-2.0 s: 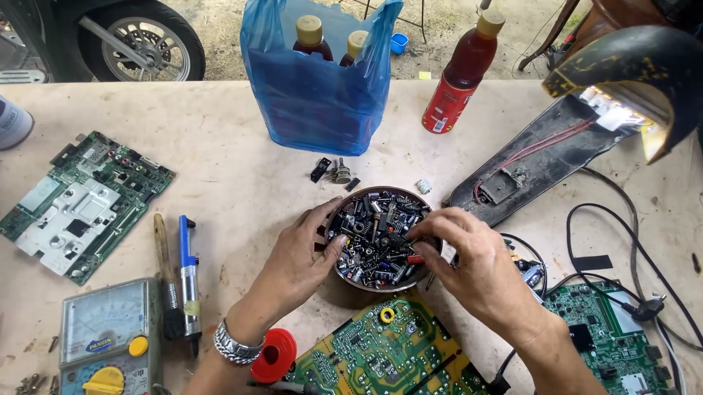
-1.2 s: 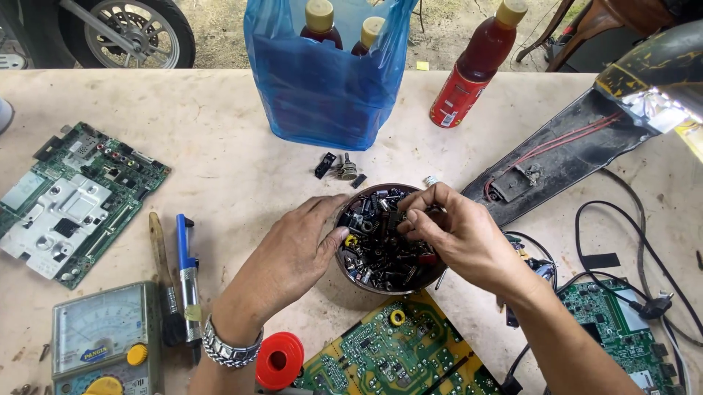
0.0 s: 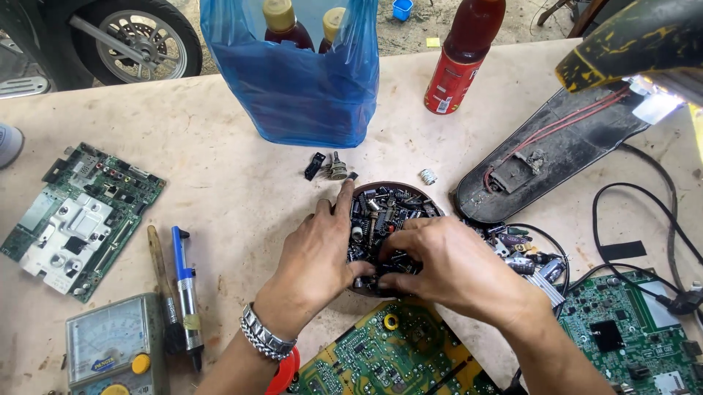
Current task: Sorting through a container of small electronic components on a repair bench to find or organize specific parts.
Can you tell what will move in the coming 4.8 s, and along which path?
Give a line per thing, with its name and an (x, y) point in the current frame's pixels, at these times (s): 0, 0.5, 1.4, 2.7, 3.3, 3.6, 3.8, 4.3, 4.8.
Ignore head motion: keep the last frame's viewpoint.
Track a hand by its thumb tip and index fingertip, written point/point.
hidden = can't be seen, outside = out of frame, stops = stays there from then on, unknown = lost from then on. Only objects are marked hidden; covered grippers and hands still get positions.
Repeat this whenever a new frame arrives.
left hand: (374, 272)/(348, 178) (344, 240)/(354, 220) (354, 258)/(357, 257) (359, 258)/(358, 270) (369, 254)/(369, 259) (454, 229)/(451, 210) (420, 267)/(433, 234) (359, 228)/(367, 230) (381, 270)/(387, 258)
right hand: (381, 287)/(386, 262) (408, 265)/(394, 247) (405, 272)/(397, 248) (420, 251)/(420, 229) (404, 242)/(407, 243) (450, 178)/(433, 207) (445, 187)/(440, 224) (421, 217)/(433, 227) (426, 212)/(437, 227)

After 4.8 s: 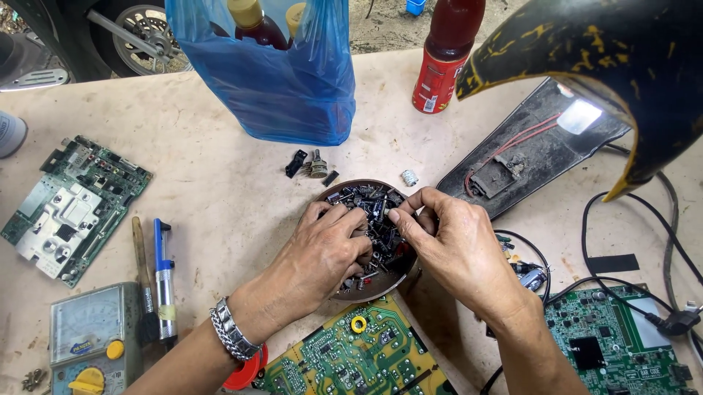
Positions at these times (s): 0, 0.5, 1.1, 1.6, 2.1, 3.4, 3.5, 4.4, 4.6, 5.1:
bunch of small metal screws: hidden hidden hidden hidden (413, 230) (438, 207) (438, 208) (390, 241) hidden hidden
left hand: (354, 270)/(359, 258) (412, 224)/(401, 216) (358, 259)/(359, 269) (364, 262)/(366, 267) (381, 228)/(379, 226) (323, 266)/(323, 269) (314, 256)/(321, 267) (381, 239)/(378, 226) (360, 222)/(352, 214) (311, 256)/(315, 250)
right hand: (394, 214)/(406, 230) (422, 182)/(413, 222) (395, 206)/(397, 241) (394, 211)/(402, 241) (406, 187)/(383, 220) (432, 176)/(415, 193) (431, 177)/(414, 193) (397, 193)/(378, 192) (395, 197)/(377, 216) (385, 254)/(390, 269)

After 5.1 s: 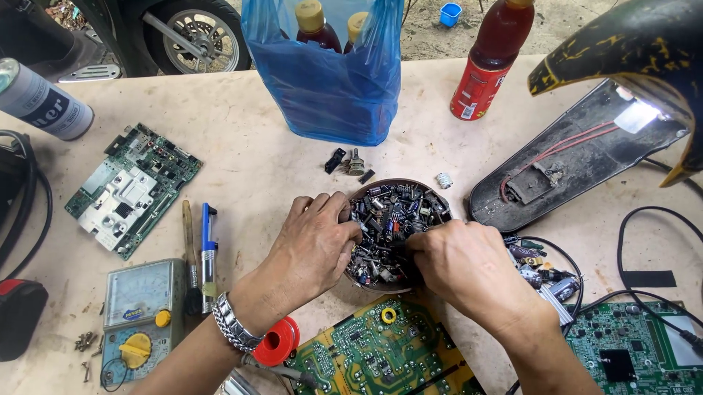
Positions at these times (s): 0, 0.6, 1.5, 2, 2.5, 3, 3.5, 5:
left hand: (347, 246)/(350, 241) (356, 239)/(367, 234) (359, 248)/(360, 246) (369, 248)/(364, 247) (413, 218)/(420, 205) (344, 221)/(349, 196) (338, 218)/(349, 201) (337, 208)/(352, 198)
right hand: (418, 249)/(421, 264) (437, 225)/(419, 219) (440, 223)/(422, 219) (434, 229)/(415, 225) (426, 196)/(410, 234) (394, 253)/(388, 250) (386, 259)/(380, 252) (366, 228)/(369, 237)

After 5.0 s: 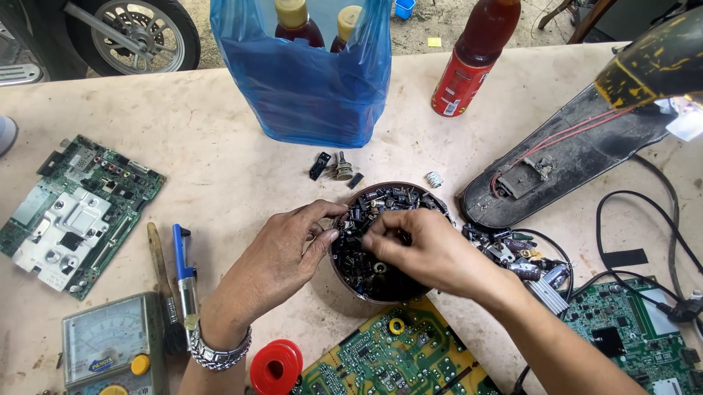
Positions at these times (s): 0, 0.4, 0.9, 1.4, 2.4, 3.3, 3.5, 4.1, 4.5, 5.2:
right hand: (365, 244)/(367, 251) (372, 266)/(364, 256) (369, 259)/(370, 255) (413, 197)/(399, 206) (370, 245)/(358, 235) (384, 258)/(357, 256) (406, 259)/(389, 270) (392, 264)/(375, 262) (379, 259)/(380, 264) (365, 258)/(365, 261)

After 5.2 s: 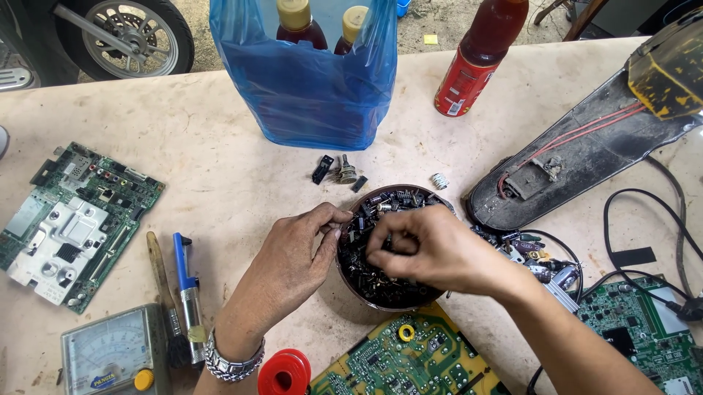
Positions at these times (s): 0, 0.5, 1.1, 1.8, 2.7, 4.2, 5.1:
bunch of small metal screws: hidden (327, 219) (286, 224) (289, 217) hidden hidden hidden
left hand: (337, 230)/(351, 222) (304, 198)/(336, 182) (273, 197)/(278, 192) (282, 183)/(309, 188) (345, 243)/(336, 258) (316, 186)/(329, 230) (314, 183)/(325, 227)
right hand: (373, 261)/(373, 264) (331, 202)/(322, 217) (367, 227)/(371, 221) (358, 239)/(345, 234) (375, 262)/(368, 254) (387, 262)/(384, 261) (395, 227)/(380, 224)

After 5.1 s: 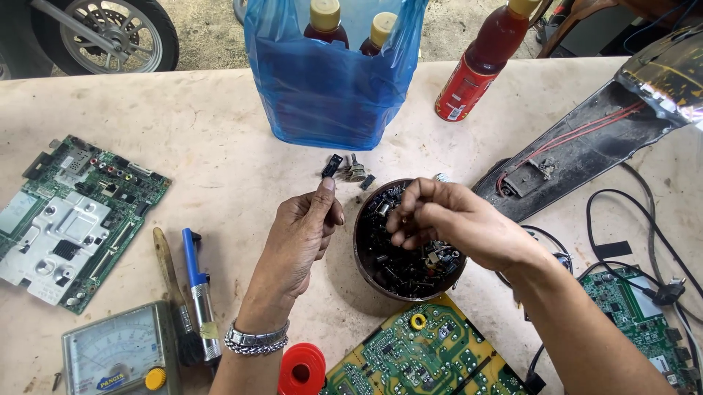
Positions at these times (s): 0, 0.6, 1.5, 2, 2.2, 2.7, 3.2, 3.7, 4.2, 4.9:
bunch of small metal screws: hidden hidden (308, 229) (308, 228) (308, 228) (313, 226) (304, 225) hidden hidden (346, 234)
left hand: (332, 179)/(342, 221) (334, 182)/(343, 225) (307, 186)/(311, 193) (305, 185)/(311, 194) (304, 184)/(309, 193) (310, 184)/(317, 196) (300, 184)/(303, 202) (300, 185)/(293, 210) (301, 182)/(294, 211) (331, 206)/(353, 198)
right hand: (410, 221)/(395, 218) (386, 256)/(378, 242) (391, 254)/(391, 244) (387, 249)/(381, 241) (390, 249)/(385, 238) (395, 247)/(391, 254) (393, 249)/(384, 237) (387, 253)/(385, 253) (387, 256)/(378, 250) (379, 222)/(369, 223)

